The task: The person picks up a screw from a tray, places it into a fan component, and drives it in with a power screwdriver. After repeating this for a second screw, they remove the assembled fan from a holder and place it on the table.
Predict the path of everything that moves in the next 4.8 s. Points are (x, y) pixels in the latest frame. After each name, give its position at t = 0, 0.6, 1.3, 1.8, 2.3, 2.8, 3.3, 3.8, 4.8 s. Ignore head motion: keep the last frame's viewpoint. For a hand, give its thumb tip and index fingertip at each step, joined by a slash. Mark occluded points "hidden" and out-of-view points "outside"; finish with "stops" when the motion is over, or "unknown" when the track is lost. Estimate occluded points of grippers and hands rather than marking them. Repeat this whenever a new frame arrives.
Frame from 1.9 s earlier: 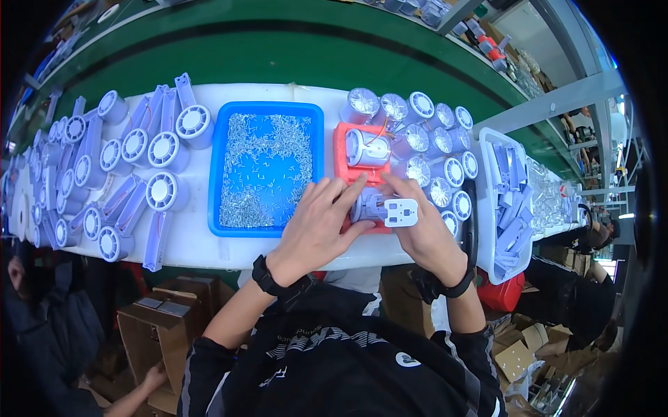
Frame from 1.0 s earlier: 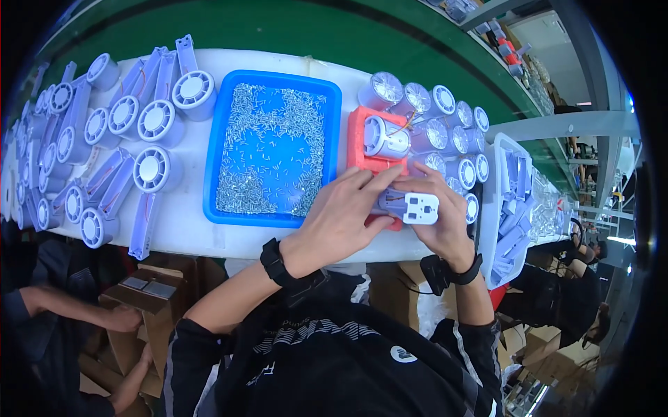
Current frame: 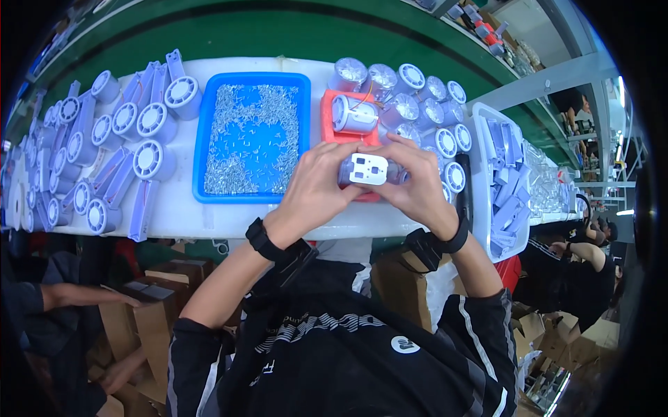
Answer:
lavender fan handle with white end: (367, 169) (385, 169) (382, 185) stops
lavender fan handle with white end: hidden hidden hidden hidden (542, 169) (437, 124) (396, 115) (376, 125) (368, 118)
left hand: (363, 190)/(363, 149) (354, 191)/(354, 149) (328, 191)/(336, 137) (344, 136)/(352, 115) (357, 120)/(359, 113) (357, 130)/(359, 123) (354, 128)/(358, 106) (352, 142)/(354, 104) (355, 138)/(355, 103)
right hand: (368, 180)/(365, 158) (366, 183)/(363, 152) (506, 149)/(514, 139) (498, 158)/(500, 157) (527, 167)/(532, 151) (415, 136)/(430, 98) (379, 140)/(384, 107) (372, 135)/(369, 107) (369, 132)/(368, 105)

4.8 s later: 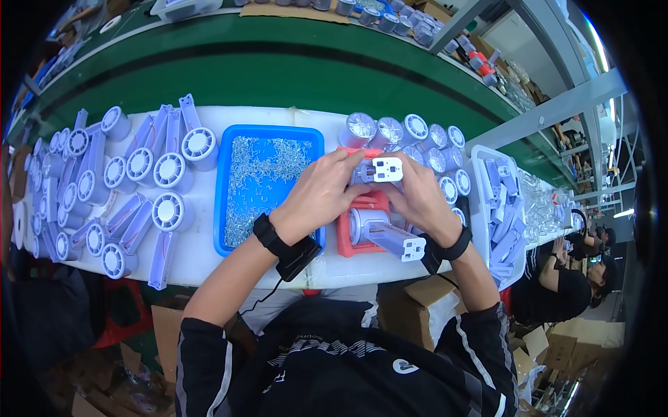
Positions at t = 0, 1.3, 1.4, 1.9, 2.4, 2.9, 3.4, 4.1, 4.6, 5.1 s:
lavender fan handle with white end: (378, 171) (385, 183) (385, 185) (385, 186) (379, 177) (379, 170) (386, 178) (393, 187) stops
black power screwdriver: (464, 240) (464, 240) (464, 240) (464, 240) (464, 240) (464, 240) (464, 240) (464, 240) (464, 244) (496, 293)
left hand: (366, 190)/(366, 155) (366, 195)/(371, 157) (364, 196)/(368, 159) (364, 197)/(366, 161) (364, 192)/(368, 155) (365, 194)/(369, 159) (360, 196)/(363, 158) (242, 259)/(243, 232) (262, 236)/(261, 217) (255, 215)/(256, 207)
right hand: (379, 185)/(379, 159) (379, 190)/(381, 170) (380, 191)/(383, 173) (380, 191)/(384, 173) (374, 187)/(378, 169) (371, 187)/(377, 165) (376, 193)/(374, 163) (432, 297)/(424, 294) (459, 278)/(454, 275) (507, 335)/(516, 321)

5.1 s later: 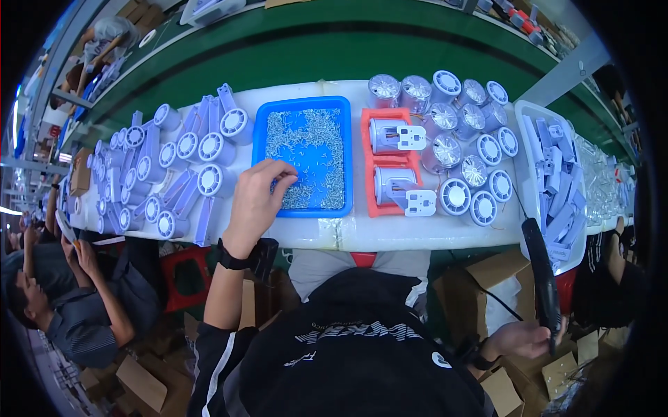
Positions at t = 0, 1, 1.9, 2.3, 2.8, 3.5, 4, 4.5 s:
black power screwdriver: (542, 276) (583, 253) (596, 296) (585, 285) (556, 255) (542, 260) (540, 255) (543, 259)
small silver screw: hidden hidden hidden (356, 207) (393, 207) (398, 211) (391, 216) (395, 216)
left hand: (293, 180)/(293, 173) (299, 181)/(293, 152) (286, 186)/(287, 178) (349, 215)/(348, 200) (382, 215)/(383, 201) (388, 220)/(390, 203) (382, 218)/(386, 204) (386, 222)/(390, 208)
right hand: (551, 335)/(565, 319) (604, 234)/(611, 248) unknown

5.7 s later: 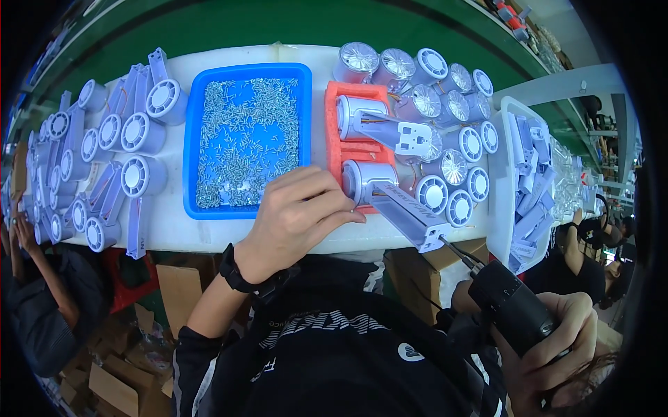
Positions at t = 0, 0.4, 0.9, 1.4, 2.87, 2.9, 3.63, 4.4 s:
black power screwdriver: (515, 311) (511, 296) (512, 289) (503, 287) (510, 297) (510, 297) (502, 306) (510, 298)
left hand: (350, 219)/(344, 209) (353, 217)/(335, 207) (353, 216)/(335, 207) (351, 210)/(338, 201) (344, 213)/(339, 202) (344, 213)/(339, 202) (326, 206)/(335, 192) (332, 203)/(336, 188)
right hand: outside/(598, 368) (548, 416)/(594, 356) (553, 414)/(578, 369) (548, 411)/(568, 372) (563, 394)/(579, 359) (562, 394)/(580, 359) outside/(557, 387) (538, 412)/(565, 374)

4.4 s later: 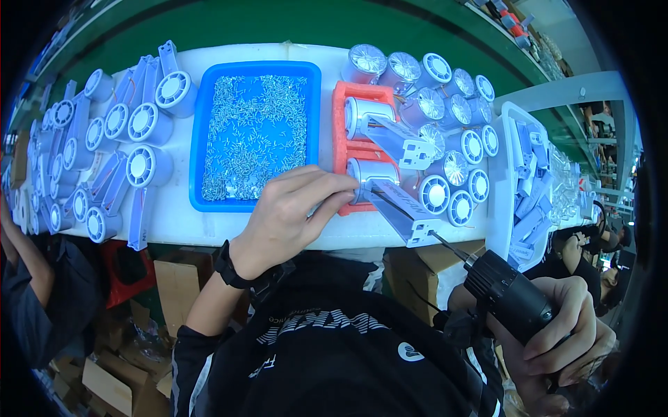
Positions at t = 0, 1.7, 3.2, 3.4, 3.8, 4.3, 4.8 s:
black power screwdriver: (514, 300) (506, 307) (539, 286) (539, 286) (540, 284) stops
left hand: (347, 200)/(352, 185) (346, 200)/(354, 183) (357, 215)/(351, 208) (362, 216)/(357, 208) stops
right hand: (538, 411)/(564, 375) (516, 361)/(544, 345) (583, 366)/(617, 319) (587, 361)/(618, 314) (589, 356)/(619, 310) (596, 347)/(622, 302) (592, 352)/(621, 306)

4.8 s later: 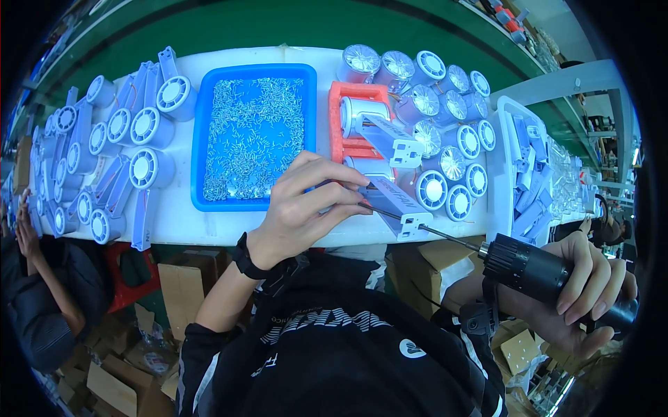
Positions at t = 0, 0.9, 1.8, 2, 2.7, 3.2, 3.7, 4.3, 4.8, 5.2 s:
black power screwdriver: (539, 273) (502, 298) (502, 295) (497, 290) (571, 337) (568, 293) (551, 256) (545, 248) stops
left hand: (361, 213)/(356, 204) (364, 203)/(380, 180) (368, 202)/(383, 180) (366, 202)/(381, 179) (353, 204)/(357, 154) (278, 185)/(275, 174) (335, 163)/(334, 152) (352, 159)/(364, 143) (355, 159)/(366, 144) (355, 164)/(364, 148)

